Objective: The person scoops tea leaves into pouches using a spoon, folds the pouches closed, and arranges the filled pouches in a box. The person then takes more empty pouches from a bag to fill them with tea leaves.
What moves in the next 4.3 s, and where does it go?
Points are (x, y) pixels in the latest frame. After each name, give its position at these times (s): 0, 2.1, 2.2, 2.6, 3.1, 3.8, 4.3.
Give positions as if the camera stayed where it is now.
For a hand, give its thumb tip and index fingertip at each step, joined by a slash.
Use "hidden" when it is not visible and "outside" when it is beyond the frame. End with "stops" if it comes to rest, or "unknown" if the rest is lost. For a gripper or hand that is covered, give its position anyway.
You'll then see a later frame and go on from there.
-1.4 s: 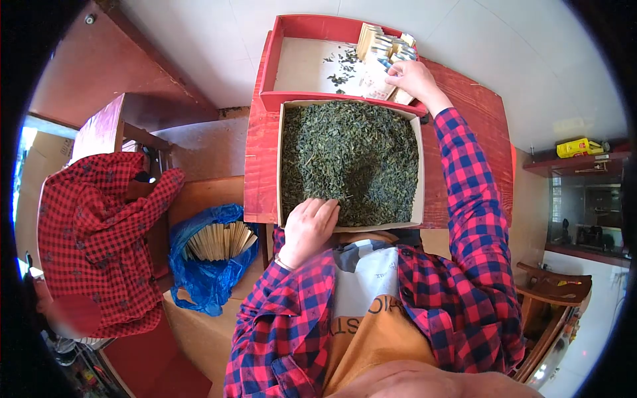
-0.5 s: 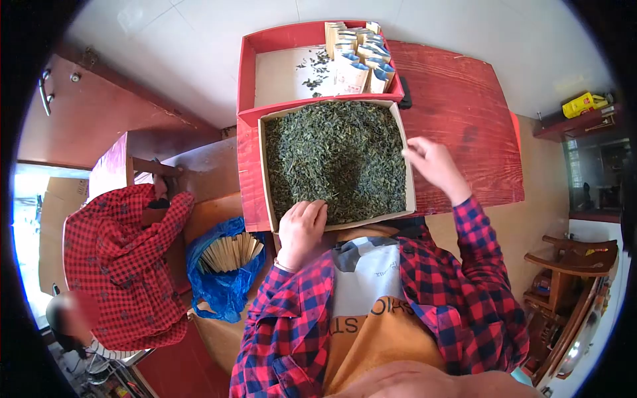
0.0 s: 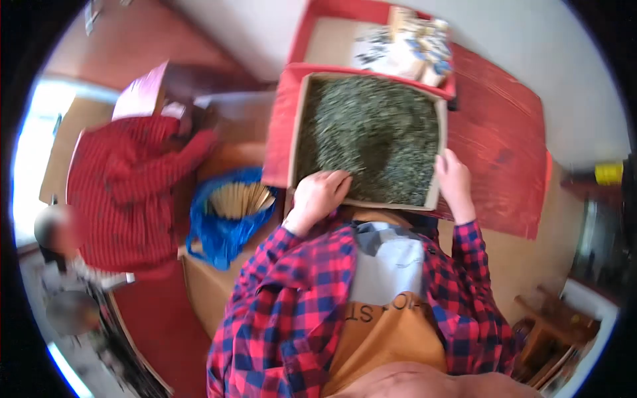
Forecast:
stack of empty paper pouches: hidden (255, 135) (291, 117) (318, 115) (321, 109) (321, 108) (321, 114)
left hand: (350, 181)/(347, 178) (249, 165)/(249, 159) (284, 148)/(285, 142) (318, 147)/(331, 147) (323, 129)/(308, 127) (318, 125)/(308, 131) (326, 146)/(321, 150)
right hand: (438, 157)/(441, 153) (437, 160)/(438, 160) (437, 160)/(438, 160) (437, 160)/(437, 161) (438, 160)/(442, 160) (418, 152)/(410, 159) (405, 162)/(406, 164)

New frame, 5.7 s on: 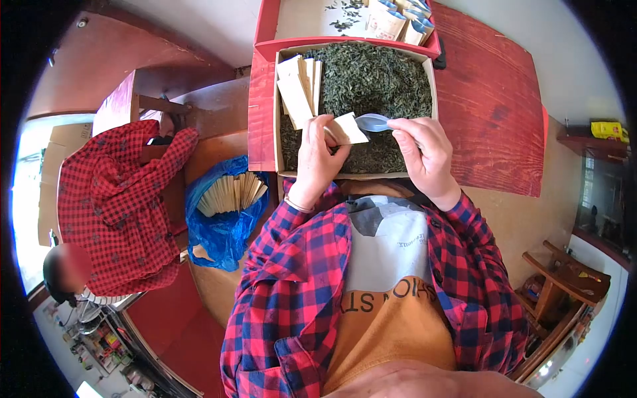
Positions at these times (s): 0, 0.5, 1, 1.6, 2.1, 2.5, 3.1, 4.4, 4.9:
translucent blue plastic spoon: (376, 122) (375, 133) (373, 130) (375, 119) (370, 138) (386, 114) (377, 125) (369, 129) (386, 111)
left hand: (344, 144)/(331, 117) (352, 152)/(344, 120) (353, 149)/(342, 116) (347, 145)/(337, 118) (347, 144)/(335, 117) stops
right hand: (396, 132)/(394, 123) (388, 120)/(375, 127) (383, 126)/(373, 124) (403, 113)/(388, 112) (380, 131)/(376, 128) (410, 111)/(398, 109) (386, 127)/(384, 122) (382, 129)/(378, 122) (411, 107)/(398, 106)

